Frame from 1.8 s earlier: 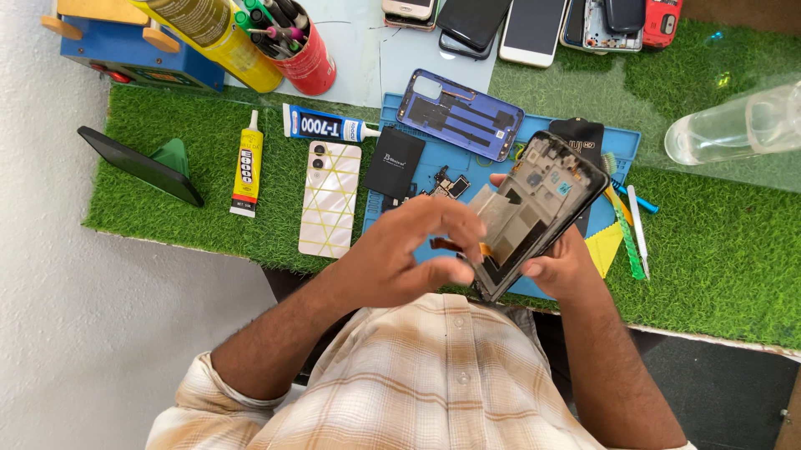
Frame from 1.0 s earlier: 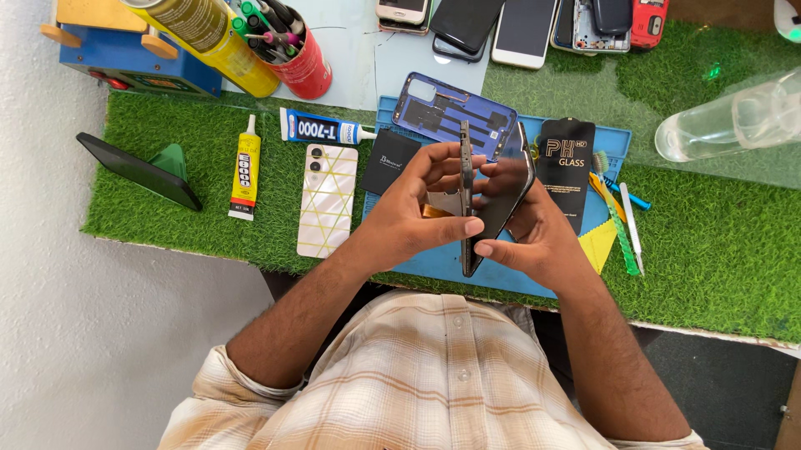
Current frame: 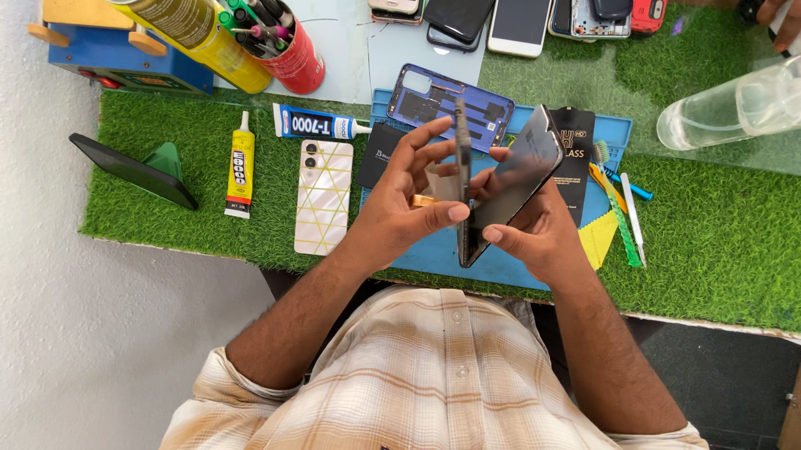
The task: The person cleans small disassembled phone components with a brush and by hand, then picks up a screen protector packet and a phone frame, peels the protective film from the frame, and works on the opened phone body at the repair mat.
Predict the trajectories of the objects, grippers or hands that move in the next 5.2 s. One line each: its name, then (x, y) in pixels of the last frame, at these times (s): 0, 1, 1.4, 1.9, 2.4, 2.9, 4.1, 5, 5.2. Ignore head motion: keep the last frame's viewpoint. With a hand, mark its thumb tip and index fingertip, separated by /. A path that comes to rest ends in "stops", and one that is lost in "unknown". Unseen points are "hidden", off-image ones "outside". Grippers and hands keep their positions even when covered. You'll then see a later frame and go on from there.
phone inner frame: (462, 181) (503, 172) (488, 177) (468, 177) (449, 157) (491, 191) (558, 200) stops
phone display panel: (517, 181) (557, 170) (534, 175) (506, 180) (499, 199) (533, 246) (597, 228) stops
left hand: (458, 216)/(442, 128) (452, 227)/(472, 219) (459, 232)/(460, 225) (458, 251)/(441, 215) (421, 227)/(427, 201) (437, 260)/(451, 190) (164, 190)/(130, 169) (141, 194)/(111, 183) (164, 214)/(137, 185)
right hand: (490, 234)/(501, 154) (529, 223)/(514, 177) (508, 225)/(508, 169) (473, 234)/(490, 164) (483, 244)/(501, 174) (485, 264)/(508, 222) (563, 249)/(543, 182) stops

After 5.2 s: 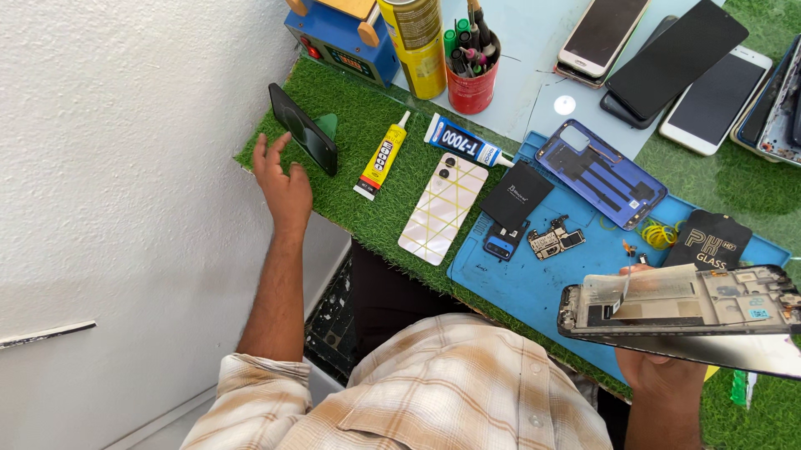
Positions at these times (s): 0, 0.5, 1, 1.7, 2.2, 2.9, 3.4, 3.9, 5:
phone inner frame: (678, 304) (680, 304) (678, 304) (686, 306) (684, 303) (681, 302) (699, 297) (697, 298) (690, 305)
phone display panel: (711, 351) (711, 351) (710, 349) (712, 350) (711, 347) (708, 346) (733, 337) (731, 336) (724, 339)
left hand: (294, 166)/(287, 135) (296, 178)/(309, 154) (288, 172)/(278, 130) (299, 178)/(301, 139) (296, 177)/(294, 139) (300, 179)/(296, 143) (302, 171)/(296, 150) (300, 170)/(294, 142) (286, 80)/(265, 93)
right hand: (661, 357)/(659, 280) (661, 352)/(663, 282) (662, 352)/(662, 281) (690, 333)/(670, 281) (671, 342)/(671, 280) (672, 339)/(664, 278) (719, 361)/(690, 271) (732, 368)/(696, 269) (719, 371)/(681, 271)

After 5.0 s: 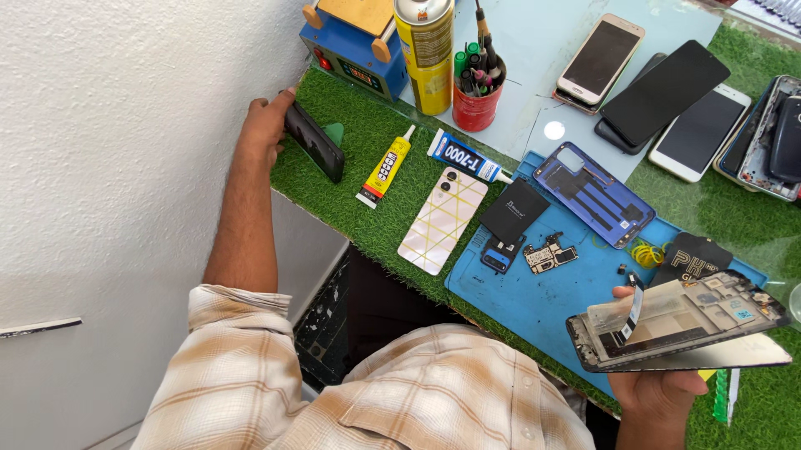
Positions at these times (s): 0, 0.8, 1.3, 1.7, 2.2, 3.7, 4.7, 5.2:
phone inner frame: (676, 323) (627, 305) (586, 300) (589, 306) (597, 312) outside (709, 332) (731, 330)
phone display panel: (707, 356) (663, 328) (624, 318) (622, 325) (635, 334) outside hidden hidden
smartphone in a black case: (313, 139) (439, 168) outside outside outside hidden hidden hidden
left hand: (293, 87)/(270, 99) (390, 101)/(425, 51) outside outside outside (496, 302)/(516, 285) (581, 375)/(605, 282) (596, 380)/(625, 352)
right hand: (702, 386)/(667, 290) (646, 353)/(628, 279) (622, 345)/(613, 274) (616, 350)/(598, 283) (632, 362)/(606, 288) outside (629, 376)/(664, 291) (688, 389)/(685, 278)

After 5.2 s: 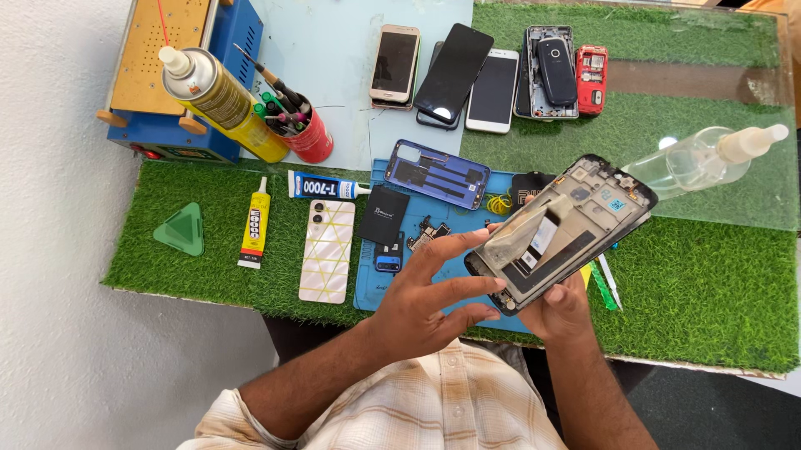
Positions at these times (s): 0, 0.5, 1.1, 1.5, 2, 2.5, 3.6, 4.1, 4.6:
phone inner frame: (561, 233) (555, 227) (504, 223) (494, 212) (517, 240) (519, 235) (516, 226) (539, 274) (569, 341)
phone display panel: hidden (606, 233) (536, 231) (530, 252) (545, 312) (544, 313) (542, 312) (549, 341) (571, 403)
left hand: (492, 322)/(497, 288) (487, 311)/(493, 280) (474, 301)/(460, 247) (445, 282)/(456, 204) (442, 287)/(465, 228) (443, 273)/(459, 232) (440, 262)/(475, 221) (440, 303)/(456, 253) (447, 354)/(450, 305)
right hand: (554, 292)/(529, 206) (536, 283)/(519, 215) (480, 284)/(514, 221) (486, 292)/(521, 237) (476, 299)/(491, 283) (478, 306)/(485, 267) (512, 312)/(502, 278) (516, 294)/(498, 278) (507, 294)/(496, 280)

